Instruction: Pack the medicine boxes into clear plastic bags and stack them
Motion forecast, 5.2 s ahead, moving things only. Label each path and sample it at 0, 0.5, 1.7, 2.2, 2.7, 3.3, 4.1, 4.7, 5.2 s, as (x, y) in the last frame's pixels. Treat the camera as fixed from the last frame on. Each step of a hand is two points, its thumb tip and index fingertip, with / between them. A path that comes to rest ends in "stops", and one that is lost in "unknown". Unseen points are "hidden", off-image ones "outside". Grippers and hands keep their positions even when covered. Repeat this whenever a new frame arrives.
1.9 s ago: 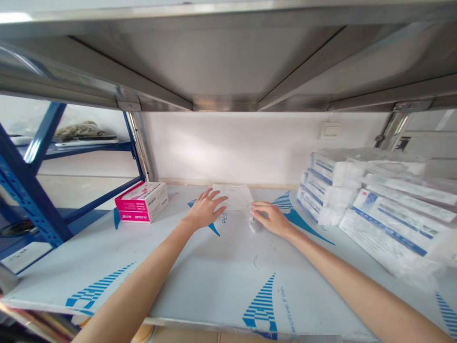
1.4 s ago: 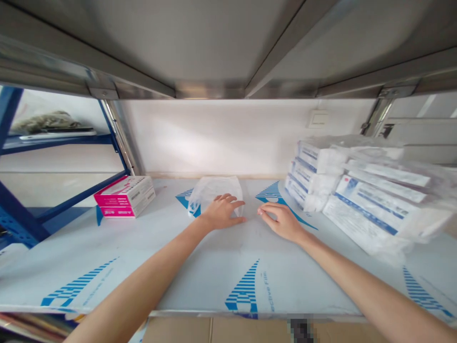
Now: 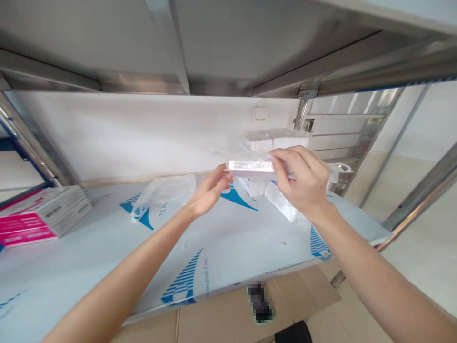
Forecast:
light pink medicine box: (252, 169) (184, 212) (194, 229) stops
clear plastic bag: (256, 166) (189, 214) (200, 231) (201, 229) (202, 225) (201, 219) (204, 214) (205, 221) (204, 229)
left hand: (231, 173)/(235, 169) (188, 222)/(197, 205) (189, 223)/(189, 222) (187, 216)/(188, 216) (186, 212)/(189, 210) (185, 216)/(186, 216) (181, 200)/(185, 203) (181, 222)/(192, 210) (179, 233)/(181, 239)
right hand: (274, 160)/(267, 159) (192, 209)/(195, 210) (201, 220)/(202, 221) (204, 217)/(206, 220) (204, 213)/(196, 206) (204, 207)/(214, 203) (206, 202)/(212, 195) (216, 203)/(210, 204) (208, 229)/(222, 235)

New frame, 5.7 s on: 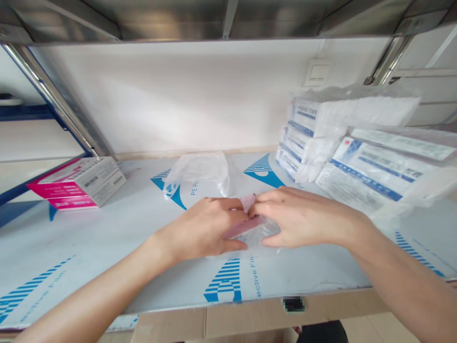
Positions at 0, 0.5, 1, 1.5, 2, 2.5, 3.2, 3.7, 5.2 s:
light pink medicine box: (244, 217) (247, 214) (250, 213) (251, 205) (251, 158) (242, 171) (146, 175) (63, 166) (68, 166)
clear plastic bag: (250, 229) (249, 223) (258, 221) (258, 220) (245, 196) (242, 206) (242, 206) (242, 206) (255, 197)
left hand: (243, 245)/(252, 227) (247, 233)/(240, 206) (242, 233)/(248, 196) (237, 231)/(231, 193) (236, 205)/(227, 168) (226, 183)/(227, 172) (117, 148)/(135, 146) (28, 188)/(18, 161) (225, 217)/(224, 201)
right hand: (266, 235)/(259, 228) (257, 239)/(253, 210) (254, 199)/(250, 197) (269, 196)/(264, 186) (273, 165)/(278, 155) (260, 175)/(261, 163) (144, 205)/(140, 172) (45, 173)/(66, 162) (226, 176)/(228, 173)

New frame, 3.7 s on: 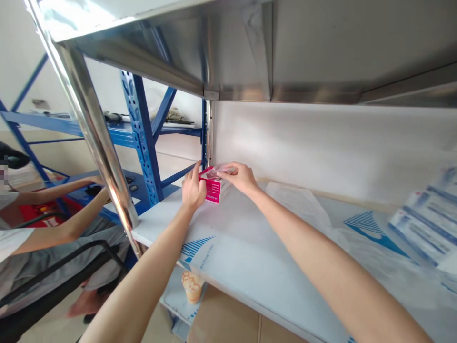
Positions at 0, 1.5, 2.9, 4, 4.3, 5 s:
clear plastic bag: (371, 262) (394, 262) (382, 285) (336, 239) (338, 237) (336, 220)
left hand: (203, 180)/(203, 163) (366, 270)/(359, 251) (347, 238)/(337, 233) (335, 223)/(321, 198) (334, 217)/(325, 212) (346, 234)/(332, 203)
right hand: (218, 175)/(223, 170) (385, 231)/(377, 227) (449, 228)/(454, 224) (440, 222)/(444, 212) (400, 258)/(389, 262) (379, 249)/(372, 236)

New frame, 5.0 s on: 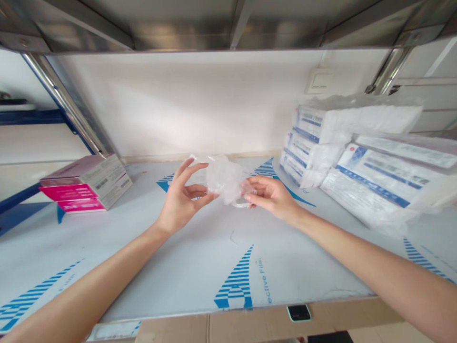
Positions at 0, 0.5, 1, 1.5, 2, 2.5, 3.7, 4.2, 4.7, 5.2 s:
clear plastic bag: (226, 181) (229, 177) (220, 187) (222, 215) (239, 197) (209, 161) (205, 175) stops
light pink medicine box: (406, 151) (406, 151) (406, 151) (406, 151) (406, 151) (406, 151) (406, 151) (406, 151) (443, 144) (419, 162)
clear plastic bag: (413, 151) (413, 151) (413, 151) (413, 151) (413, 151) (413, 151) (413, 151) (413, 151) outside (410, 156)
left hand: (218, 195)/(209, 167) (189, 182)/(197, 175) (180, 173)/(184, 168) (198, 185)/(192, 167) (209, 192)/(208, 168) (189, 152)/(185, 144) unknown
right hand: (244, 197)/(243, 187) (275, 174)/(266, 170) (264, 209)/(248, 193) (260, 177)/(252, 160) (262, 172)/(266, 155) (235, 152)/(232, 143) (214, 165)/(213, 161) (270, 183)/(264, 188) (437, 150)/(435, 135) (431, 164)/(411, 161)

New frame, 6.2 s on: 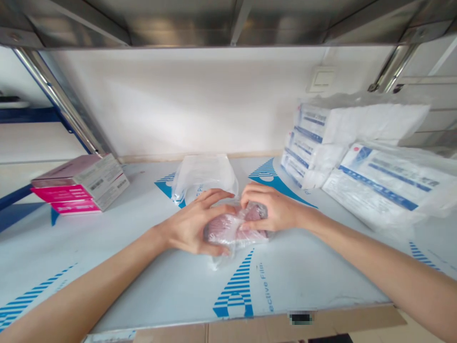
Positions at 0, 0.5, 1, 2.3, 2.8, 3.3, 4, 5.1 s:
light pink medicine box: (236, 227) (246, 229) (246, 229) (246, 229) (246, 229) (246, 229) (246, 229) (250, 231)
clear plastic bag: (232, 232) (233, 229) (233, 224) (244, 228) (249, 218) (258, 213) (274, 215) (247, 216)
left hand: (227, 252)/(240, 216) (229, 217)/(232, 219) (226, 212)/(226, 214) (234, 223)/(241, 215) (233, 208)/(237, 201) (237, 216)/(223, 217) (257, 244)/(251, 259) (268, 240)/(275, 208)
right hand: (243, 229)/(245, 213) (247, 216)/(253, 219) (253, 205)/(259, 209) (252, 216)/(246, 205) (259, 199)/(269, 197) (284, 192)/(287, 185) (316, 140)/(315, 182) (269, 176)/(253, 185)

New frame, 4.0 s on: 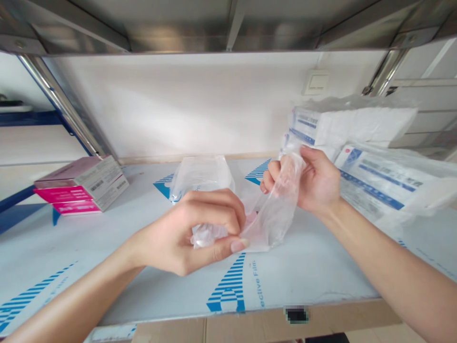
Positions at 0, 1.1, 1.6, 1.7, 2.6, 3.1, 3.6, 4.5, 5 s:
light pink medicine box: (241, 229) (243, 229) (210, 193) (204, 180) (34, 137) (58, 169) (51, 173) (72, 166) (72, 166)
clear plastic bag: (263, 214) (241, 216) (238, 203) (238, 198) (180, 226) (180, 226) (180, 226) (241, 211) (238, 251)
left hand: (243, 241)/(238, 254) (259, 238)/(266, 208) (211, 169)/(211, 157) (195, 155)/(196, 147) outside/(30, 147) (75, 191)/(12, 166) (66, 188)/(14, 163) (217, 180)/(208, 165) (214, 184)/(210, 185)
right hand: (300, 144)/(300, 183) (261, 177)/(248, 186) (266, 208)/(266, 205) (267, 210)/(267, 208) (21, 132)/(32, 129) (36, 182)/(31, 176) (36, 190)/(16, 162) (250, 207)/(232, 190) (233, 180)/(238, 181)

